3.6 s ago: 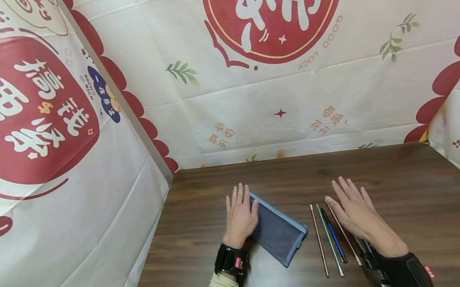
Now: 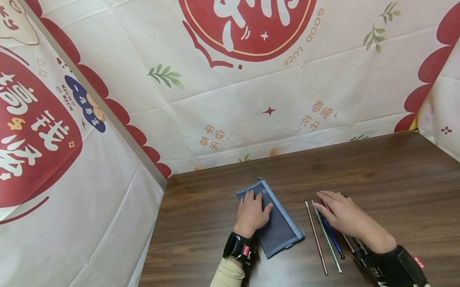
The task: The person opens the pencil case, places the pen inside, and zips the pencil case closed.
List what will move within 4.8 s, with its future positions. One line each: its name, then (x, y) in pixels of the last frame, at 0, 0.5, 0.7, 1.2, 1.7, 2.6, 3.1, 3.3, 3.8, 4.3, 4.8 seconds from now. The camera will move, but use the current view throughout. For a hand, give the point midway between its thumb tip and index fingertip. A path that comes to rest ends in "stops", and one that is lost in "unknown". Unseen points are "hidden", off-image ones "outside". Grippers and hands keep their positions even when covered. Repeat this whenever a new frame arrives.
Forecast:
blue mesh pencil case: (270, 218) (270, 217) (270, 217) (271, 217) (275, 216) (275, 215) (276, 214) (273, 213) (272, 212) (266, 210) (264, 210)
left hand: (273, 199) (278, 198) (280, 198) (284, 201) (292, 208) (290, 201) (289, 201) (287, 201) (287, 210) (280, 208) (277, 207)

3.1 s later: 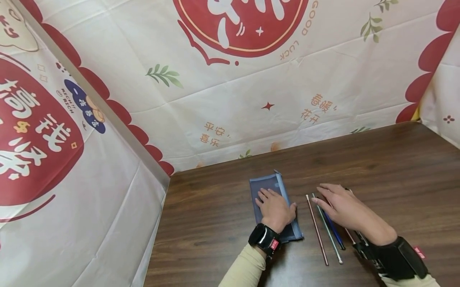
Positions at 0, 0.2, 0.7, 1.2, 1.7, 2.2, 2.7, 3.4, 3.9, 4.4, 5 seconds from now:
blue mesh pencil case: (276, 208) (274, 207) (272, 207) (266, 205) (264, 205) (261, 205) (260, 204) (259, 203) (258, 203) (261, 202) (262, 201)
pink pencil: (317, 230) (317, 230) (317, 230) (317, 230) (317, 230) (317, 230) (317, 230) (314, 227) (311, 224) (309, 218) (305, 210)
left hand: (289, 195) (287, 196) (288, 204) (280, 202) (277, 201) (273, 202) (273, 199) (270, 191) (268, 200) (272, 192) (271, 190)

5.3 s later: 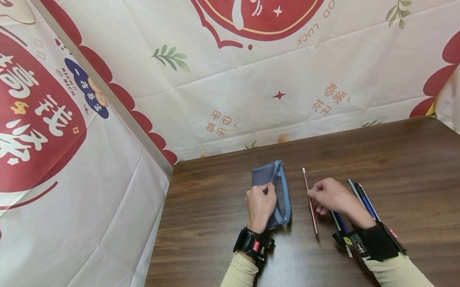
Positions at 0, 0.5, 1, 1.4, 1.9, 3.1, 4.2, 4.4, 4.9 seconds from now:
blue mesh pencil case: (272, 195) (272, 196) (272, 195) (272, 195) (273, 196) (277, 198) (277, 195) (279, 197) (282, 199)
pink pencil: (310, 201) (304, 199) (298, 201) (295, 201) (293, 202) (288, 197) hidden hidden hidden
left hand: (281, 184) (281, 183) (280, 183) (280, 183) (281, 183) (286, 186) (282, 182) (283, 181) (289, 180)
right hand: (317, 198) (311, 195) (305, 196) (302, 196) (298, 196) (296, 191) (302, 197) stops

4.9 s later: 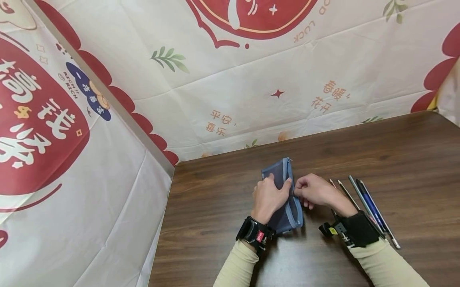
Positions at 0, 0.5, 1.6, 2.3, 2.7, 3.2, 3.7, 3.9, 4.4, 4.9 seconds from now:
green pencil: (336, 220) (336, 220) (336, 220) (336, 220) (336, 220) (334, 222) (331, 220) (329, 218) (324, 212) (321, 205)
right hand: (303, 194) (304, 195) (330, 195) (339, 210) (338, 211) (340, 212) (335, 212) (333, 210) (327, 203) (323, 196)

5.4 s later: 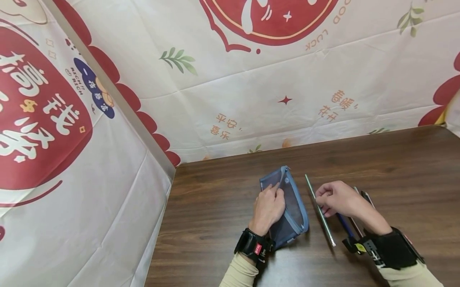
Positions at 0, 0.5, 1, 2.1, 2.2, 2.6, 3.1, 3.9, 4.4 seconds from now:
green pencil: (320, 210) (316, 208) (311, 206) (306, 204) (305, 204) (304, 203) (303, 203) (300, 203) (298, 202)
right hand: (322, 200) (318, 198) (313, 196) (307, 195) (306, 195) (305, 193) (304, 193) stops

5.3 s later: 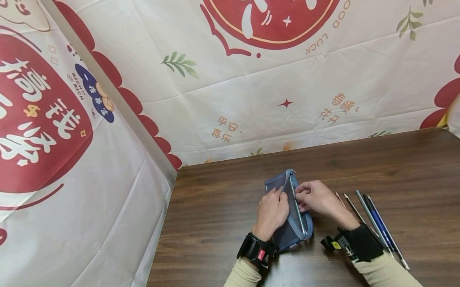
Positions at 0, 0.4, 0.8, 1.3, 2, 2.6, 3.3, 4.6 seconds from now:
right hand: (301, 195) (300, 195) (305, 195) (316, 197) (352, 202) (360, 211) (353, 224) (353, 227)

